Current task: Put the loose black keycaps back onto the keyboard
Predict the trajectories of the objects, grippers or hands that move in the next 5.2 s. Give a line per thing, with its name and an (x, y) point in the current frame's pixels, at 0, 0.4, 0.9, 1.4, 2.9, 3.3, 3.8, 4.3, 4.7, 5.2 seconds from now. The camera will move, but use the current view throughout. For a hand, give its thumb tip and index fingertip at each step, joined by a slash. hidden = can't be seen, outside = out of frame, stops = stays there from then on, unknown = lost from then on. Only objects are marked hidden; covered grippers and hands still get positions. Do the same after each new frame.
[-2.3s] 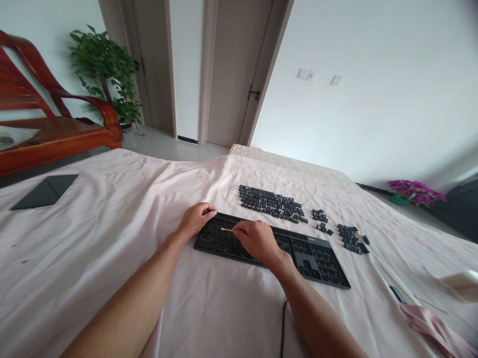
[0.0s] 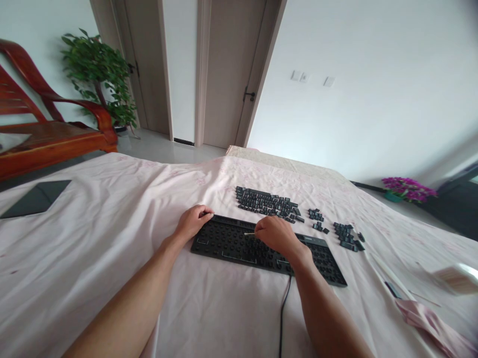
cotton swab: (252, 234) (266, 236) (265, 226) (265, 226) (255, 225) (254, 222) (250, 224) (246, 224) stops
right hand: (261, 232)/(256, 235) (274, 233)/(271, 235) (272, 225)/(267, 228) (274, 226)/(269, 229) (262, 224)/(257, 226) (260, 221)/(255, 223) (256, 222)/(251, 224) (252, 224)/(247, 225) (253, 223)/(248, 224) (250, 224)/(245, 226)

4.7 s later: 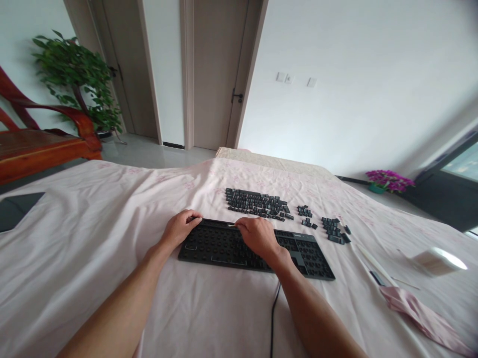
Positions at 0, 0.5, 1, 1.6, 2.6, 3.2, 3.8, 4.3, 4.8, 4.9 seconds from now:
cotton swab: (235, 226) (231, 228) (230, 234) (250, 230) (288, 232) (290, 234) (298, 237) stops
right hand: (241, 224)/(236, 225) (238, 226)/(233, 228) (237, 230)/(231, 232) (258, 228)/(252, 229) (292, 231)/(286, 232) (296, 232)/(290, 234) (304, 233)/(297, 235) (304, 234)/(297, 236) (310, 235)/(303, 238) (310, 235)/(304, 239)

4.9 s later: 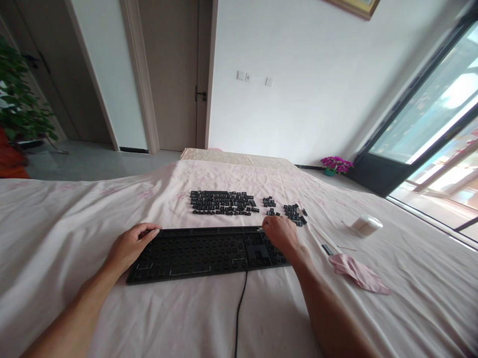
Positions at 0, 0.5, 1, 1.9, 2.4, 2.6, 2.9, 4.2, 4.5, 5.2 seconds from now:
cotton swab: (261, 229) (250, 232) (255, 232) (271, 232) (281, 228) (280, 223) hidden (287, 228) hidden hidden
left hand: (157, 231)/(158, 229) (157, 231)/(158, 229) (158, 231)/(159, 229) (158, 231)/(159, 229) (158, 231)/(158, 229) (157, 230)/(159, 228) (158, 229)/(159, 231) (161, 229)/(161, 235) (161, 229)/(162, 233) (166, 232)/(169, 229)
right hand: (269, 224)/(265, 229) (258, 229)/(253, 232) (264, 229)/(259, 231) (279, 228)/(275, 229) (287, 222)/(281, 223) (286, 219)/(280, 218) unknown

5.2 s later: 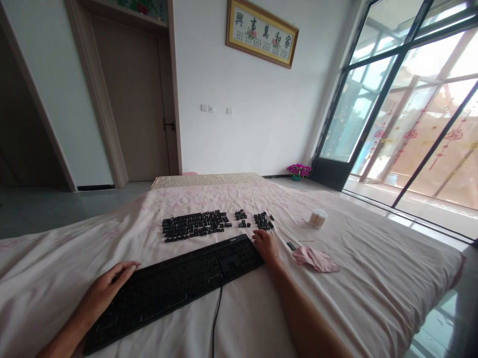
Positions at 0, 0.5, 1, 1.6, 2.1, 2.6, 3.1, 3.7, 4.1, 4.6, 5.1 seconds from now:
black keyboard: (192, 279) (202, 268) stops
black keycap: hidden hidden hidden hidden hidden hidden (236, 211) (234, 210) (232, 209) (234, 231) (227, 240)
left hand: (134, 267)/(138, 265) (157, 254)/(161, 254) (152, 252)/(156, 253) stops
right hand: (257, 236)/(253, 232) (259, 235)/(256, 233) (259, 237)/(255, 233) (259, 237)/(255, 232) (256, 228)/(251, 226) (244, 211)/(237, 212) (242, 210)/(236, 212) (235, 209)/(235, 209) (232, 209)/(231, 210) (234, 230)/(232, 230) (229, 238)/(225, 238)

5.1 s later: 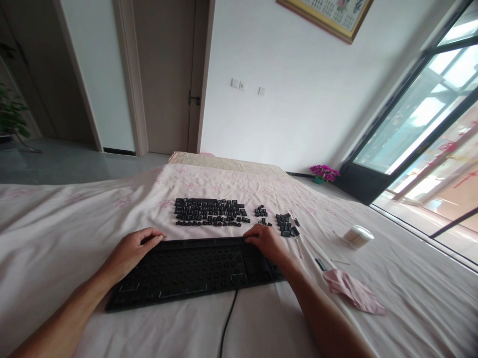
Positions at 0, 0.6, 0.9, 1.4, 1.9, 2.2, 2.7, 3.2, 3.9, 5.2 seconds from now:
right hand: (249, 238)/(244, 237) (248, 238)/(241, 238) (249, 238)/(242, 240) (249, 241)/(245, 247) (253, 249)/(240, 238) (253, 250)/(241, 238) (249, 237)/(244, 238) (247, 237)/(242, 240) (246, 238)/(242, 241) (248, 236)/(243, 238)

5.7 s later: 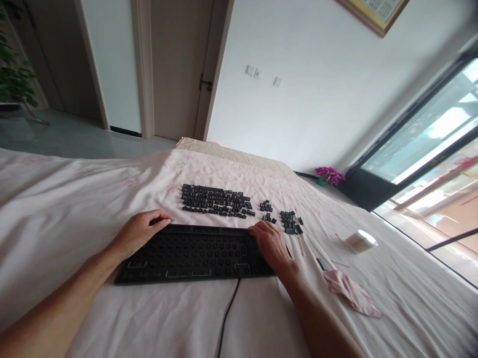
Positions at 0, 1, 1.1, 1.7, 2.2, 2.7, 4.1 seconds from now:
black keycap: hidden hidden hidden hidden (268, 202) (266, 201) (256, 232)
right hand: (252, 231)/(248, 232) (257, 241)/(247, 236) (258, 244)/(247, 235) (269, 222)/(259, 216) (274, 202)/(267, 203) (269, 199)/(265, 201) (257, 230)/(253, 232)

